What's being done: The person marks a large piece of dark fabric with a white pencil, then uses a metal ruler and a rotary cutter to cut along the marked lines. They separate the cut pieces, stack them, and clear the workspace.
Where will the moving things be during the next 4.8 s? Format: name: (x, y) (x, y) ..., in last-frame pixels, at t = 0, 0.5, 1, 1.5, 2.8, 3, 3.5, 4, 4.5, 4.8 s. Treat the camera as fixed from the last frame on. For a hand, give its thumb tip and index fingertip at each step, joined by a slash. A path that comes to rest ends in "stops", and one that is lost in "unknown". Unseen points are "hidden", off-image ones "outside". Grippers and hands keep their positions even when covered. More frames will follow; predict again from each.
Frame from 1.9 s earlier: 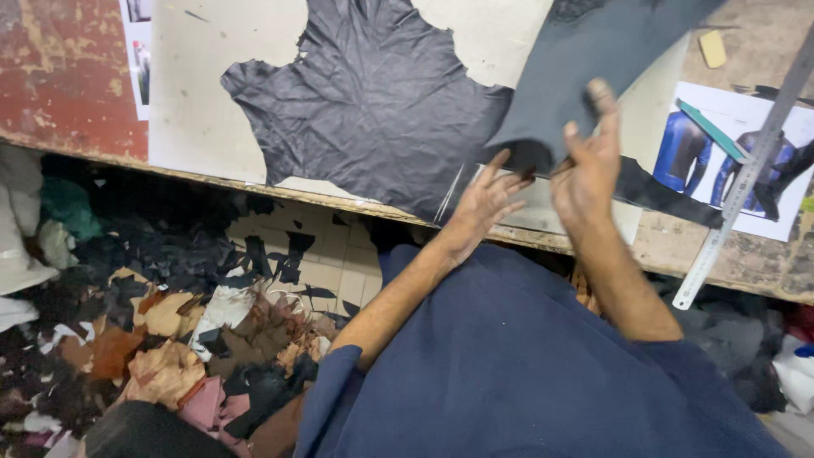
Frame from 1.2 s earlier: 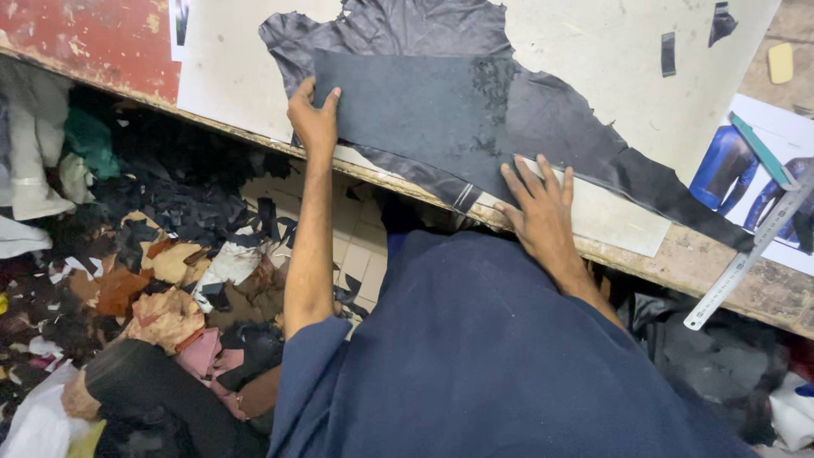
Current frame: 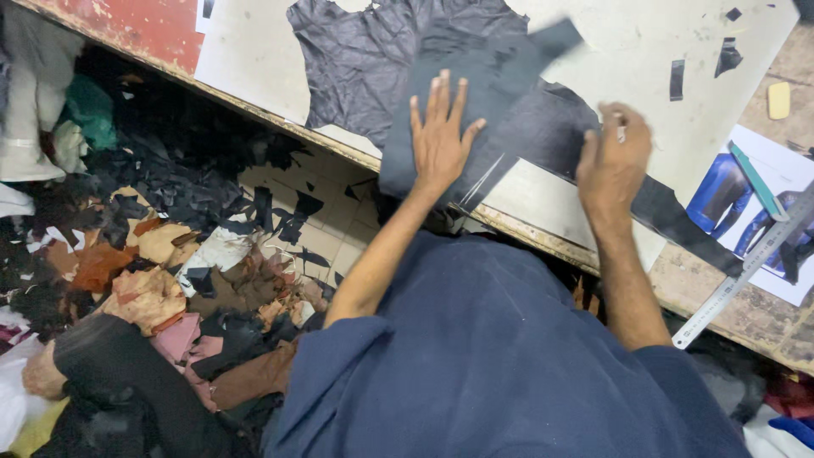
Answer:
gray-green leather pattern piece: (464, 102) (449, 102) (447, 100) (447, 98) (450, 98) (451, 98) (450, 90) (450, 90) (451, 97) (457, 95)
left hand: (486, 121)/(466, 74) (450, 102)/(443, 49) (461, 110)/(413, 75) (449, 104)/(411, 78) unknown
right hand: (586, 136)/(598, 110) (498, 190)/(492, 168) (550, 181)/(548, 159) (558, 187)/(536, 155) (568, 180)/(550, 155) (569, 175)/(550, 151) stops

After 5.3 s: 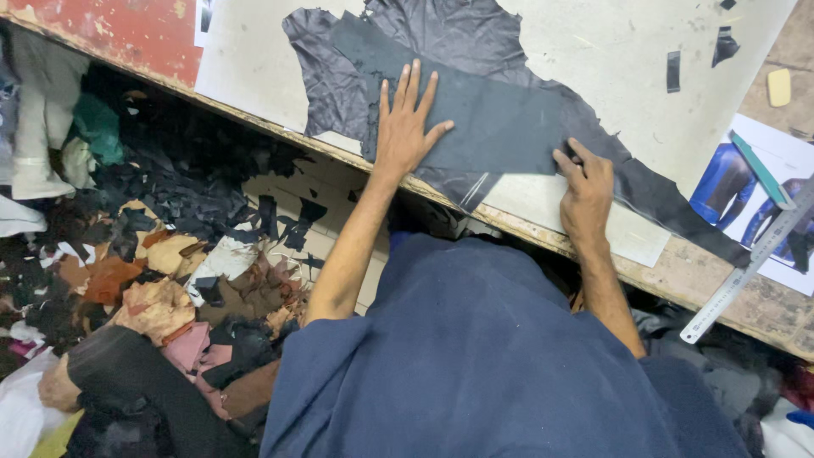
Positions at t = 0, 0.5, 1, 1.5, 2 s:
gray-green leather pattern piece: (452, 112) (452, 131) (460, 98) (528, 130) (523, 125)
left hand: (453, 125)/(433, 73) (453, 138)/(437, 87) (464, 109)/(444, 57) (453, 119)/(443, 69) (347, 41)/(326, 18)
right hand: (575, 171)/(555, 153) (588, 173)/(585, 151) (588, 171)/(595, 153) (554, 188)/(556, 172) (555, 170)/(546, 151)

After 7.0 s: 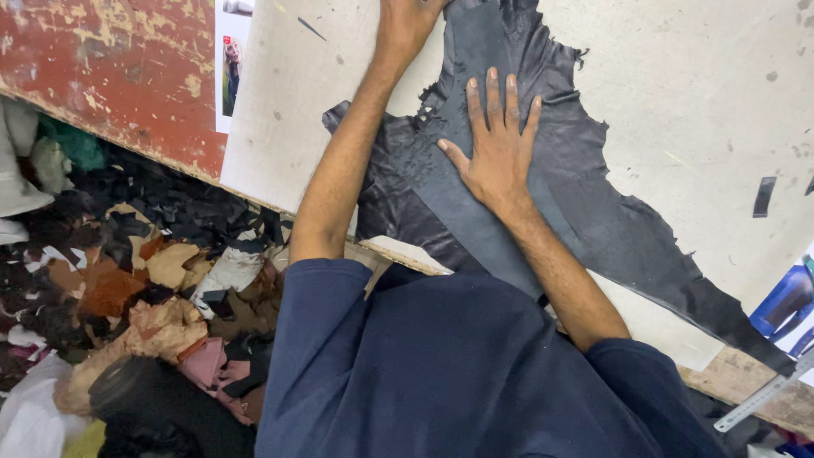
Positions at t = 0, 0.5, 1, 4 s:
gray-green leather pattern piece: (481, 165) (480, 167) (475, 168) (543, 172)
black leather hide: hidden hidden (509, 172) (556, 157)
right hand: (437, 145)/(473, 82) (438, 148)/(474, 83) (437, 144)/(471, 79) (720, 248)/(740, 230)

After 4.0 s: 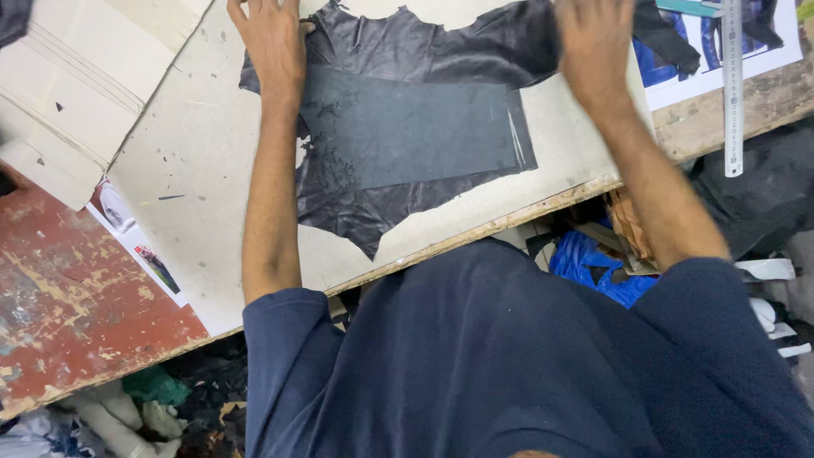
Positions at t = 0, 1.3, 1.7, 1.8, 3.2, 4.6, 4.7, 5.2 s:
gray-green leather pattern piece: (394, 127) (408, 119) (415, 116) (418, 122) (404, 124) (401, 134) stops
black leather hide: (401, 108) (385, 125) stops
teal utility knife: hidden hidden hidden hidden hidden outside outside (534, 116)
left hand: (309, 19)/outside (436, 145)/(402, 114) (430, 146)/(384, 116) (431, 146)/(385, 116) (433, 152)/(389, 123) (503, 137)/(499, 80) (502, 138)/(498, 80) (503, 150)/(507, 88)
right hand: (553, 52)/(543, 29) (518, 175)/(512, 157) (528, 169)/(517, 154) (531, 169)/(518, 155) (542, 173)/(522, 158) (669, 0)/outside outside (538, 128)/(542, 129)

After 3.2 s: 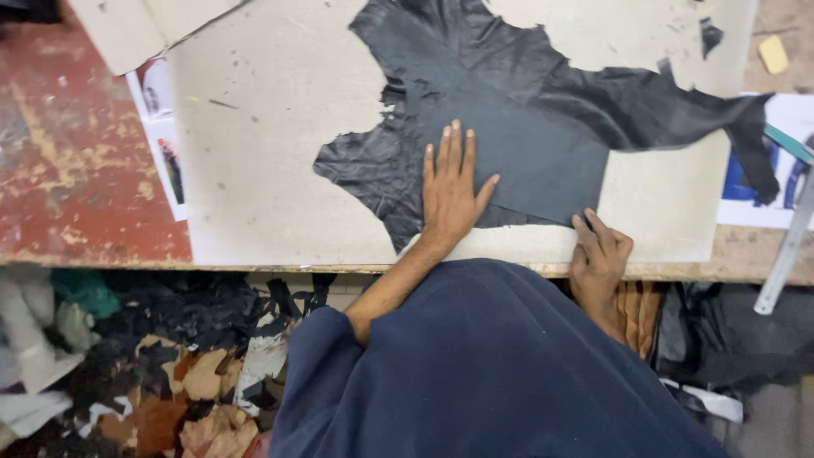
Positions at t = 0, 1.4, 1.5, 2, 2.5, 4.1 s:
teal utility knife: hidden (776, 120) (778, 124) (604, 185) (599, 161) (485, 34)
left hand: (497, 178)/(469, 133) (564, 193)/(589, 139) (563, 193)/(587, 138) (557, 204)/(590, 149) (562, 198)/(597, 152) (433, 66)/(392, 7)
right hand: (586, 241)/(575, 219) (773, 136)/(789, 124) (785, 128)/(802, 116) (605, 198)/(604, 201) (587, 180)/(599, 177) (479, 42)/(463, 12)

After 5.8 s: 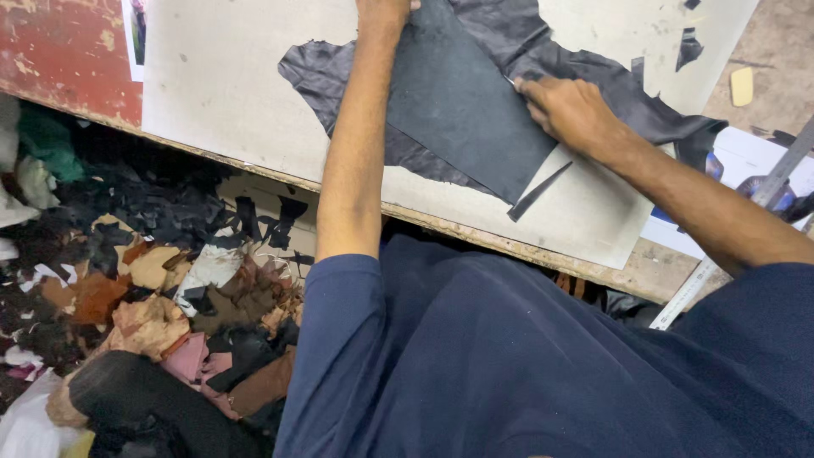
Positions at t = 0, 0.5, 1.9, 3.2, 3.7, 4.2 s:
teal utility knife: (525, 92) (591, 145) (507, 64) (511, 74) (564, 60) (636, 40)
long black leather offcut: hidden hidden (577, 71) (584, 78) (631, 125) hidden
right hand: (532, 108)/(520, 85) (611, 156)/(613, 144) (511, 74)/(518, 70) (523, 87)/(526, 81) (632, 172)/(645, 171) (637, 49)/(633, 72)

